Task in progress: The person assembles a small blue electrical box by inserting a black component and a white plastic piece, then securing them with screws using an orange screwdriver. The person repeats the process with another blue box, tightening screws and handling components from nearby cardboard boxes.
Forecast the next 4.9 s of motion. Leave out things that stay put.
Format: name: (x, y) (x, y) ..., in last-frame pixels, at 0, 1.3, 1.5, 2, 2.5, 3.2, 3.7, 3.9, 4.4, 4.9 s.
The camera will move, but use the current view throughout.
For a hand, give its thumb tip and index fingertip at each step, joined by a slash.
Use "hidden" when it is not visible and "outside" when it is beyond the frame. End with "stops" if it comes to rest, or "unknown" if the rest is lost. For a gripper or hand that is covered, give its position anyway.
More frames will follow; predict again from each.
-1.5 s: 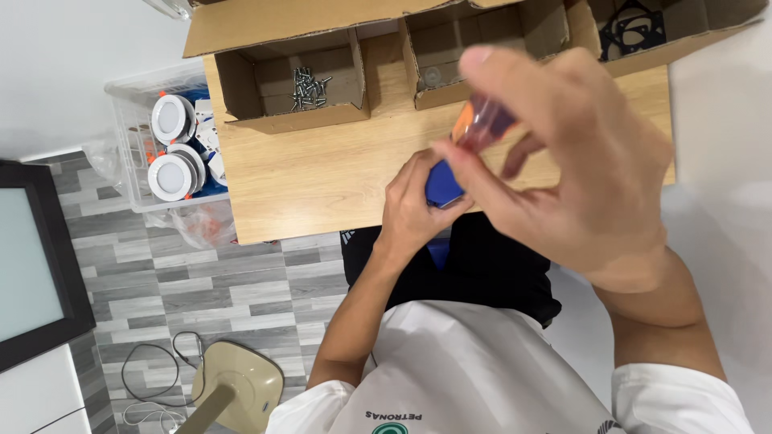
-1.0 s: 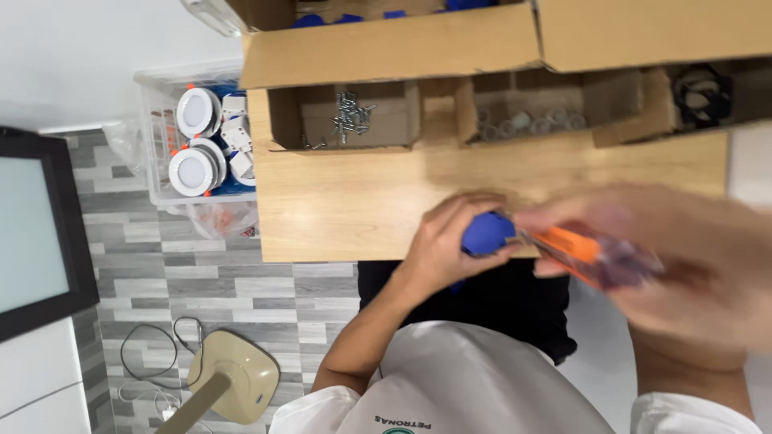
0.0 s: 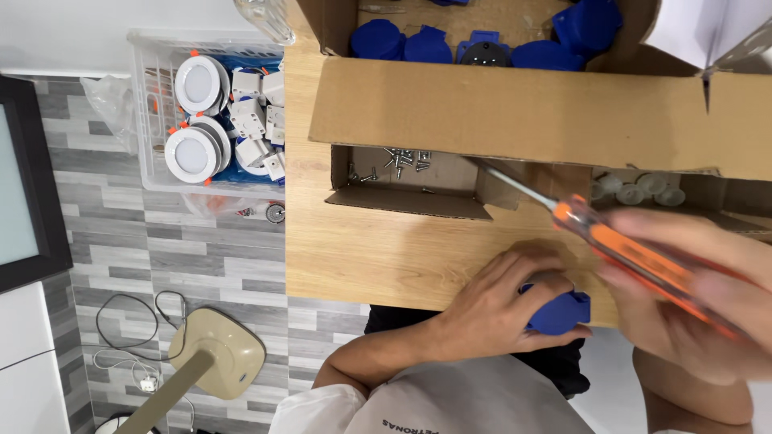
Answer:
orange screwdriver: (603, 235) (685, 416) (655, 406) outside outside outside outside outside outside outside
small metal screw: hidden (486, 328) (492, 353) (479, 374) (469, 379) (461, 352) (522, 433) outside outside outside
left hand: (590, 336)/(567, 283) (474, 336)/(466, 298) (486, 353)/(497, 342) (465, 358)/(467, 351) (449, 347)/(448, 341) (442, 319)/(440, 314) (500, 393)/(490, 372) (545, 387)/(535, 365) (562, 349)/(567, 314) (559, 340)/(566, 311)
right hand: (629, 274)/(629, 261) outside outside outside outside outside outside outside outside outside

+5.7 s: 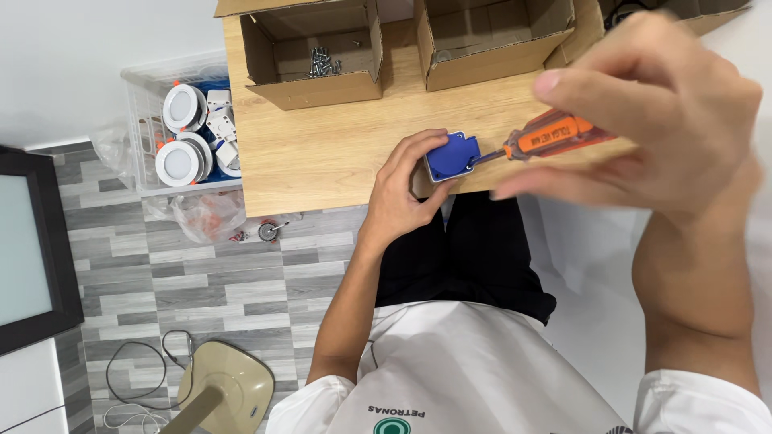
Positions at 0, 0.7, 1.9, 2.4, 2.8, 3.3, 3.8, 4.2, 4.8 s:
right hand: (508, 174)/(545, 81) (481, 143)/(539, 71) (507, 162)/(543, 75) (542, 157)/(537, 93) (474, 176)/(528, 83) (525, 159)/(543, 81) (548, 148)/(519, 88) (481, 165)/(524, 86) (521, 159)/(522, 99)

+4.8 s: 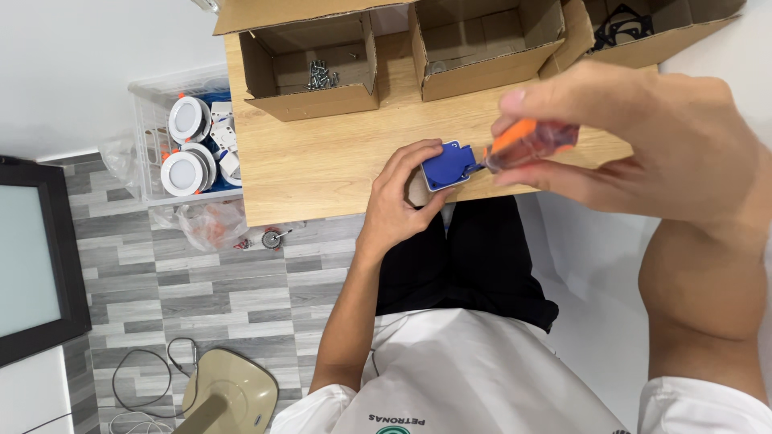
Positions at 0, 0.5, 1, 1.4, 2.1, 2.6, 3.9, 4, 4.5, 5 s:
orange screwdriver: (522, 145) (521, 145) (518, 129) (534, 159) (459, 90) (407, 41) (577, 214) (578, 220) (578, 230) (580, 229)
small metal screw: (464, 175) (466, 171) (467, 158) hidden hidden hidden hidden hidden hidden hidden
left hand: (452, 187)/(441, 149) (453, 187)/(440, 150) (458, 188)/(434, 154) (457, 180)/(430, 149) (454, 181)/(440, 148) (452, 173)/(440, 143) (417, 218)/(409, 212) (418, 221)/(410, 217) (422, 224)/(413, 221) (415, 227)/(413, 220)
right hand: (508, 170)/(506, 113) (552, 131)/(512, 115) (498, 151)/(533, 77) (487, 198)/(504, 130) unknown

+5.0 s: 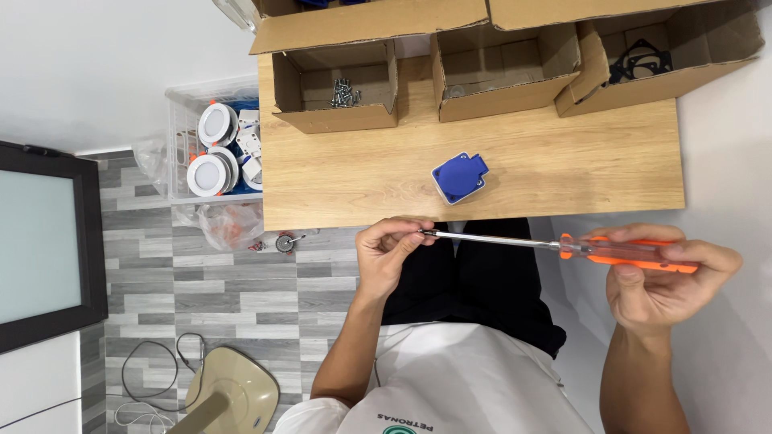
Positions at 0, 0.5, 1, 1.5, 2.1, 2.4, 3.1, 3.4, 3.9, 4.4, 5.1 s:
orange screwdriver: (581, 248) (579, 247) (569, 247) (585, 243) (590, 170) (561, 166) (539, 177) (546, 183) (528, 194) (537, 190) (530, 190)
small metal screw: (423, 231) (423, 231) (420, 230) (421, 236) (455, 203) stops
left hand: (421, 236)/(419, 230) (421, 238)/(419, 231) (419, 236)/(419, 230) (431, 241)/(431, 231) (460, 208)/(474, 160) (472, 221)/(465, 163) (460, 210)/(463, 164) stops
right hand: (625, 264)/(671, 256) (618, 262)/(665, 257) (611, 259)/(656, 258) (628, 256)/(688, 235) (620, 176)/(678, 112) (574, 170)/(606, 108) (522, 208)/(541, 128) (542, 203)/(539, 155) (526, 215)/(521, 158) (491, 222)/(551, 151) (499, 213)/(538, 153)

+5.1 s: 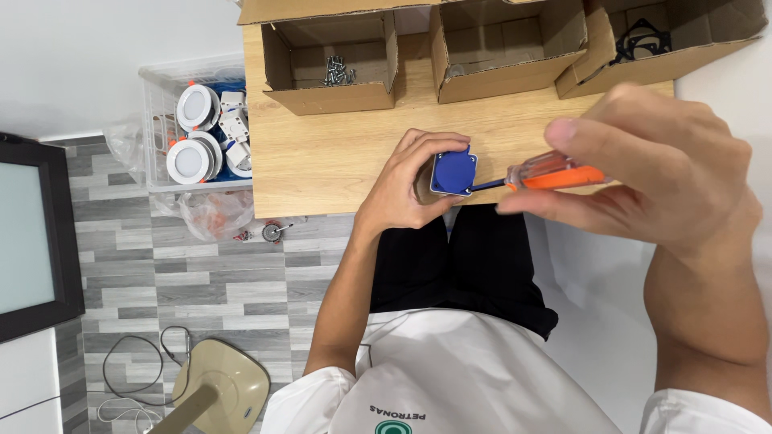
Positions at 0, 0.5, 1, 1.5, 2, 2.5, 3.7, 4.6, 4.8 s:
orange screwdriver: (545, 174) (557, 172) (554, 181) (545, 183) (554, 187) (545, 176) (544, 184) (548, 176) (546, 175)
right hand: (511, 198)/(555, 135) (518, 201)/(555, 143) (564, 191)/(562, 157) (498, 191)/(547, 157) (550, 201)/(550, 171) (556, 193)/(535, 152) (510, 198)/(543, 153) (557, 187)/(535, 145) (512, 204)/(545, 141)

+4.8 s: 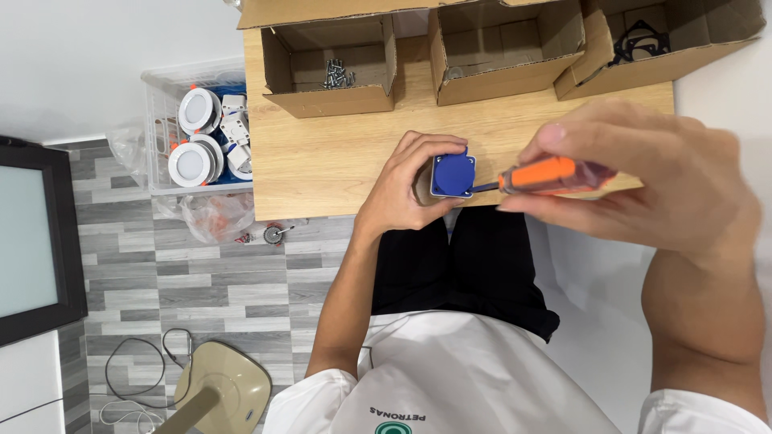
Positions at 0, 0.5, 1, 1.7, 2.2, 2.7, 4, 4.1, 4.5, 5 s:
orange screwdriver: (543, 176) (542, 181) (537, 160) (563, 122) (613, 178) hidden (521, 100) (544, 123) (575, 213) (592, 237)
small metal screw: (467, 192) (466, 190) (472, 176) hidden hidden hidden hidden hidden hidden hidden
small metal screw: hidden hidden hidden hidden hidden hidden (357, 76) (370, 103) (405, 196) (425, 227)
left hand: (465, 200)/(463, 152) (466, 198)/(464, 152) (473, 198)/(456, 144) (472, 200)/(444, 140) (469, 185)/(434, 141) (460, 177)/(438, 140) (445, 186)/(417, 137) (407, 170)/(390, 139) (404, 204)/(401, 192) (423, 230)/(420, 224)
right hand: (510, 205)/(542, 142) (553, 186)/(538, 153) (554, 170)/(532, 133) (523, 155)/(560, 90) (614, 192)/(633, 165) unknown

